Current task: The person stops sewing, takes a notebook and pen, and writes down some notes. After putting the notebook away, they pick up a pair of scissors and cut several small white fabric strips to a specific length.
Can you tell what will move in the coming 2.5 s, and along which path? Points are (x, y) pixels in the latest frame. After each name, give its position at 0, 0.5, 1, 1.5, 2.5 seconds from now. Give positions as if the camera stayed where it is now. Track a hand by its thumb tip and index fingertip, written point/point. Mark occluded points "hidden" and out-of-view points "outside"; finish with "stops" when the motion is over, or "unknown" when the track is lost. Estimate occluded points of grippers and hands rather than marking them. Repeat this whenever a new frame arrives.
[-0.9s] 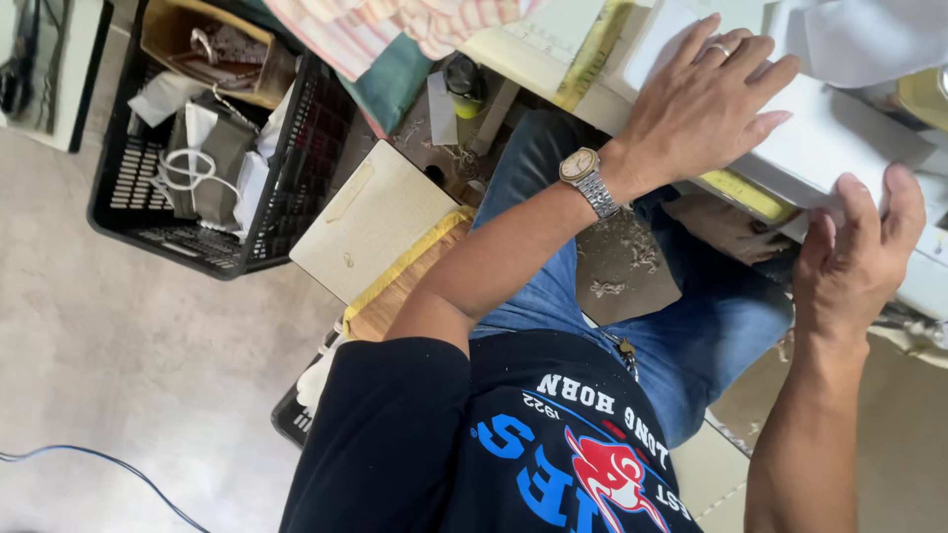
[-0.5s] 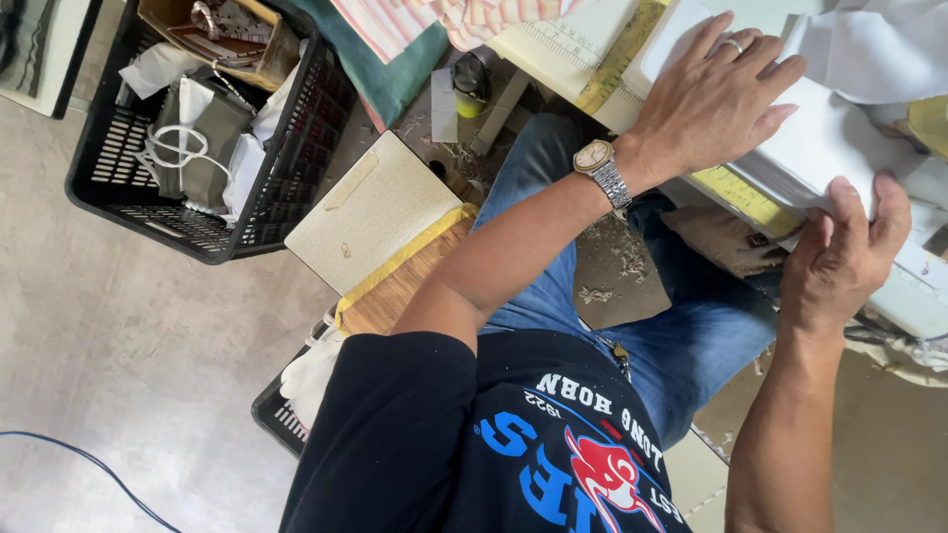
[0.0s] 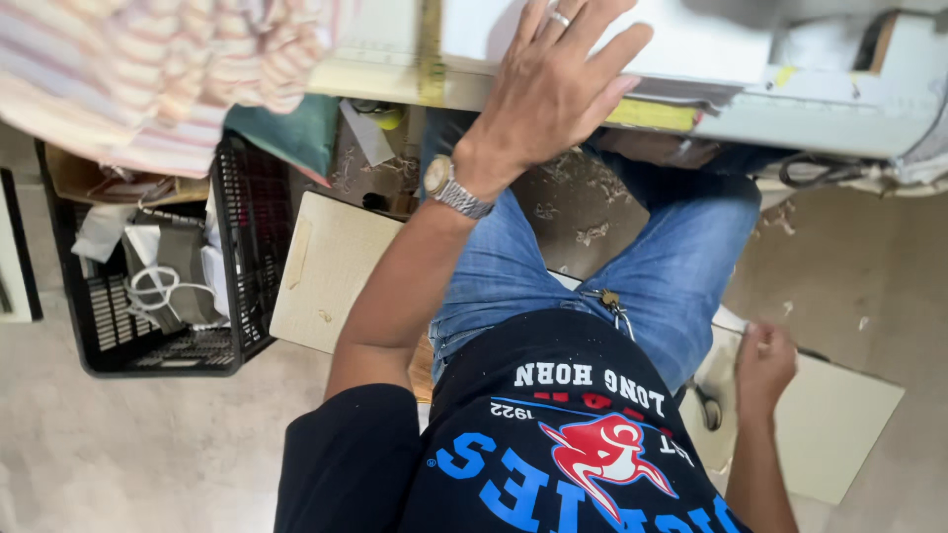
black-handled scissors: (707, 403) (707, 403) (698, 399) (693, 402) (717, 189)
left hand: (634, 81)/(643, 37) (636, 88)/(664, 53) (635, 97)/(663, 46) (626, 66)/(675, 24) (641, 107)/(681, 56)
right hand: (756, 330)/(762, 320) (678, 410)/(712, 401) (676, 428)/(705, 415) (673, 427)/(691, 410) (690, 254)/(663, 207)

